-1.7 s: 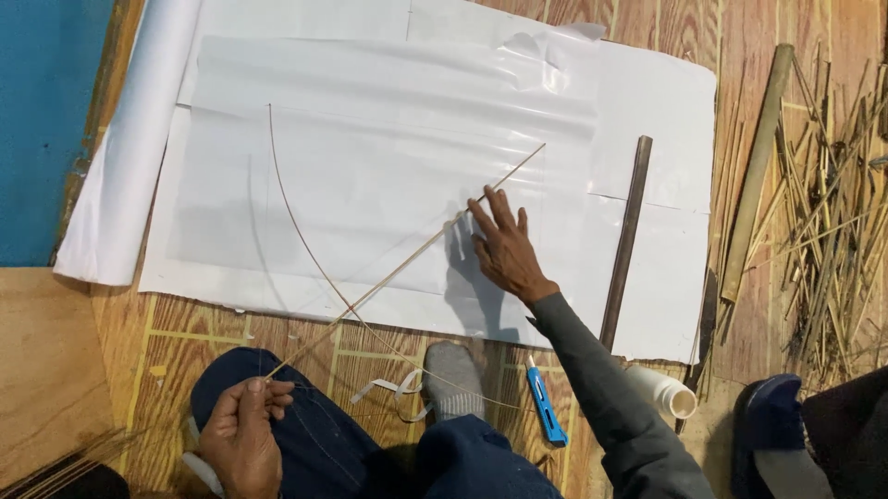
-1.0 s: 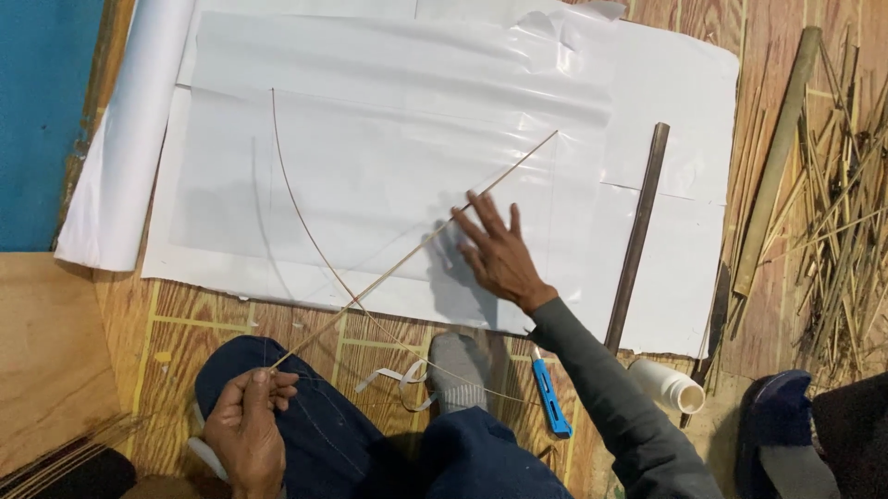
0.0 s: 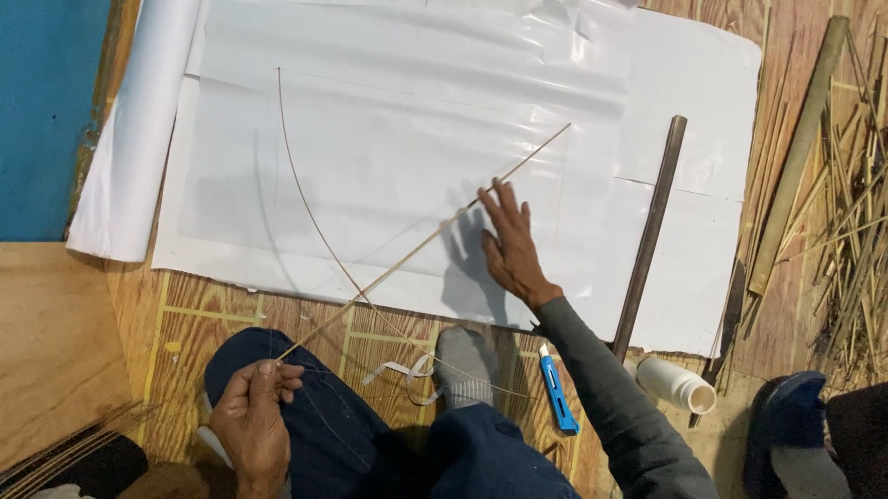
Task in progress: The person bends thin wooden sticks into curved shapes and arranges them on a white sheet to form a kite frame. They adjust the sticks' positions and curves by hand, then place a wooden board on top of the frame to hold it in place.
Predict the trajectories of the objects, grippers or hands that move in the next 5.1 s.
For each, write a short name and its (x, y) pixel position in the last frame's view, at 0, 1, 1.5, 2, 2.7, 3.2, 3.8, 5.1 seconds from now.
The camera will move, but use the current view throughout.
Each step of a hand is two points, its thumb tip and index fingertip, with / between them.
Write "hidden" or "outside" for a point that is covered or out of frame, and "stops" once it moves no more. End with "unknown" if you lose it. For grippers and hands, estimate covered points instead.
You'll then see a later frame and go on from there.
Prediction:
bamboo kite frame: (423, 244) (427, 242) (433, 237) (444, 230) (425, 242) (434, 236) (431, 239) (444, 232)
left hand: (266, 370)/(276, 359) (270, 372)/(282, 359) (276, 368)/(290, 358) (291, 359)/(310, 353) (267, 366)/(279, 359) (277, 362)/(288, 352) (276, 367)/(285, 353) (288, 356)/(303, 350)
right hand: (489, 235)/(483, 193) (467, 244)/(461, 206) (414, 297)/(396, 255) (339, 380)/(320, 327) (542, 169)/(544, 138) (364, 352)/(340, 310) (497, 217)/(481, 181) (333, 379)/(311, 331)

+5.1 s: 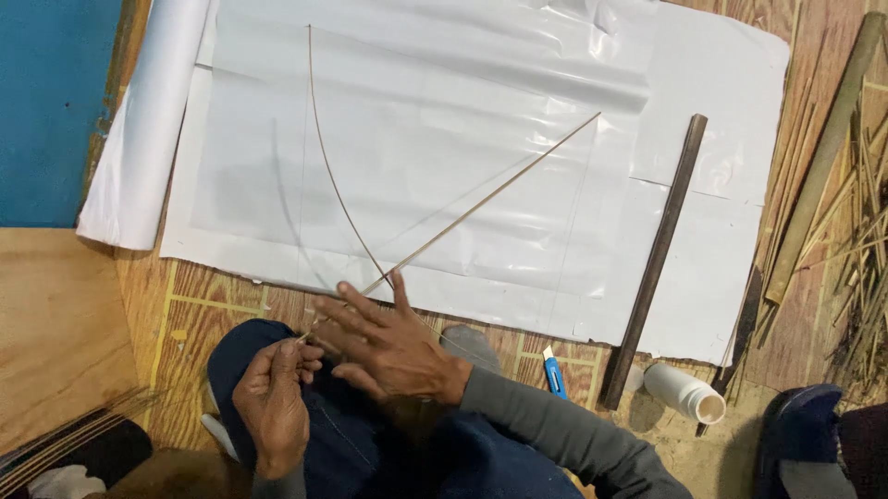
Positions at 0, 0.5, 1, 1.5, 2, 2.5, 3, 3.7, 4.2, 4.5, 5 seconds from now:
bamboo kite frame: (450, 227) (428, 239) (430, 231) (439, 225) (427, 233) (503, 185) (510, 107) (447, 174) (457, 231) (472, 243) (487, 250)
left hand: (288, 347)/(304, 342) (261, 356)/(273, 346) (263, 352)/(279, 349) (277, 347)/(295, 344) (263, 360)/(275, 348) (344, 368)/(357, 364) (406, 361)/(412, 348) (198, 272)/(193, 234) (296, 351)/(307, 342) (343, 363)/(352, 369) (361, 372)/(381, 364)
right hand: (331, 372)/(310, 323) (549, 166)/(560, 132) (430, 279)/(422, 229) (319, 384)/(295, 329) (542, 176)/(559, 142) (493, 185)/(510, 183) (503, 111)/(536, 61) (495, 174)/(458, 121) (493, 213)/(441, 196) (632, 285)/(666, 240) (669, 413)/(691, 402)

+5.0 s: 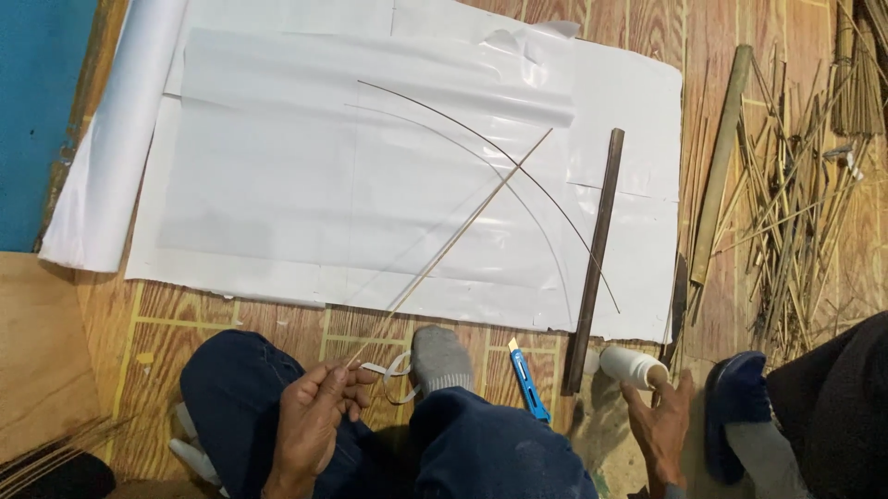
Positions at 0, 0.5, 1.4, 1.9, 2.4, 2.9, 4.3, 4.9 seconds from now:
bamboo kite frame: (452, 245) (467, 241) (471, 237) stops
left hand: (343, 367)/(361, 360) (362, 375)/(374, 376) (374, 367)/(387, 380) (367, 366)/(384, 370) (372, 360)/(386, 365) (374, 357)/(389, 368) (366, 353)/(381, 369) (363, 358)/(378, 367)
right hand: (626, 385)/(643, 374) (623, 372)/(679, 355) (488, 336)/(474, 301) (443, 318)/(428, 282) (431, 342)/(407, 296) (414, 362)/(394, 326) (432, 326)/(416, 284) (483, 246)/(478, 208)

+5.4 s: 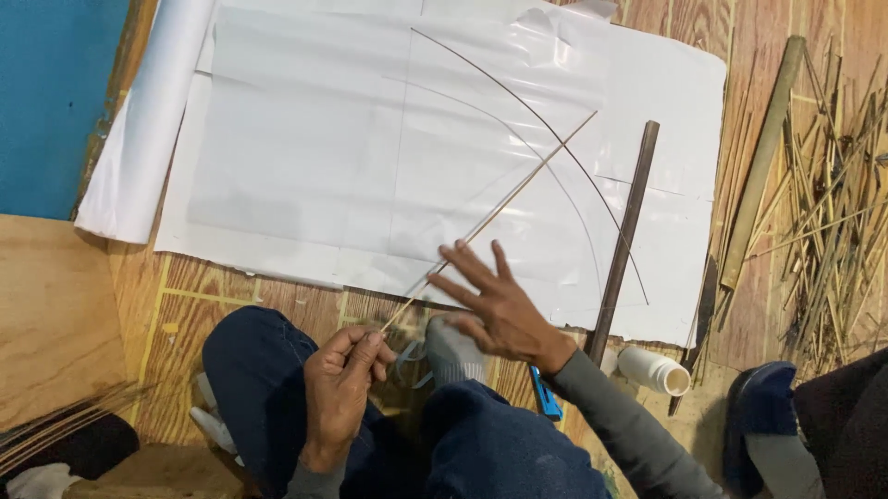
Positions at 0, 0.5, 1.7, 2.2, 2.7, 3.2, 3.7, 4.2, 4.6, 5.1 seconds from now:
left hand: (375, 337)/(391, 350) (372, 340)/(388, 351) (373, 333)/(389, 335) (380, 330)/(395, 331) (385, 329)/(397, 341) (384, 330)/(398, 338) (379, 331)/(393, 322) (374, 329)/(390, 331) (370, 330)/(383, 334) (369, 329)/(383, 333)
right hand: (448, 320)/(426, 274) (488, 259)/(478, 228) (418, 362)/(389, 320) (410, 354)/(393, 311) (405, 363)/(381, 310) (424, 356)/(396, 310) (426, 343)/(396, 300) (454, 286)/(441, 243) (467, 285)/(447, 242) (487, 254)/(475, 212)

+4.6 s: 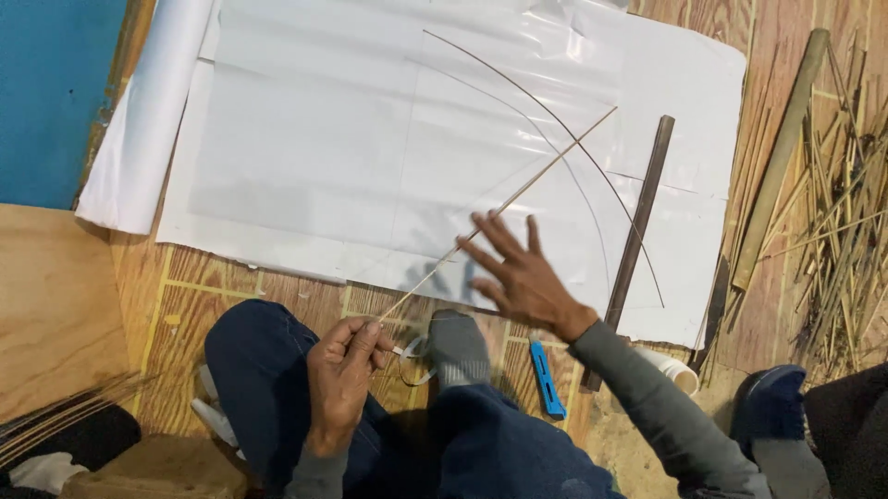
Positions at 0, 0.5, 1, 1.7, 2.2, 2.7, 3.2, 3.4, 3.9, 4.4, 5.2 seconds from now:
bamboo kite frame: (497, 213) (496, 211) (495, 215) (476, 228) (470, 231) (479, 219) (459, 209) (459, 202) (519, 86) (490, 60) (433, 130)
left hand: (374, 327)/(387, 332) (373, 326)/(387, 331) (366, 330)/(383, 331) (332, 338)/(348, 338) (339, 342)/(353, 328) (322, 362)/(341, 357) (305, 369)/(325, 355) (300, 368)/(322, 357) (375, 322)/(395, 330) (294, 289)/(308, 273) (201, 230)/(205, 217)
right hand: (474, 283)/(455, 238) (495, 252)/(484, 208) (450, 309)/(429, 260) (623, 146)/(635, 119) (665, 435)/(647, 388) (539, 193)/(539, 189) (503, 169)/(497, 167) (503, 162)/(498, 158) (567, 14)/(597, 29) (492, 35)/(513, 25) (451, 154)/(452, 146)

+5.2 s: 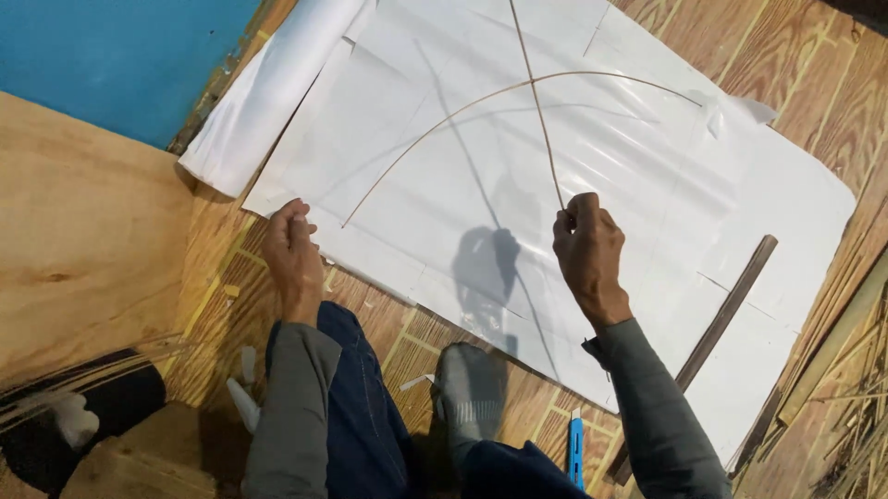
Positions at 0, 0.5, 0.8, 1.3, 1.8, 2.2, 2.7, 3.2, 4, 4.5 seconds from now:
bamboo kite frame: (558, 191) (541, 185) (535, 185) (535, 181) (525, 176) stops
left hand: (297, 222)/(303, 207) (331, 210)/(336, 204) (335, 213)/(341, 208) stops
right hand: (566, 220)/(573, 215) (553, 220)/(556, 216) (548, 219)/(552, 216) (548, 209)/(549, 205) (544, 204)/(545, 200) (543, 204)/(543, 199) (541, 203)/(542, 198) (539, 203)/(541, 199) (531, 201)/(537, 197) (533, 199)/(534, 196)

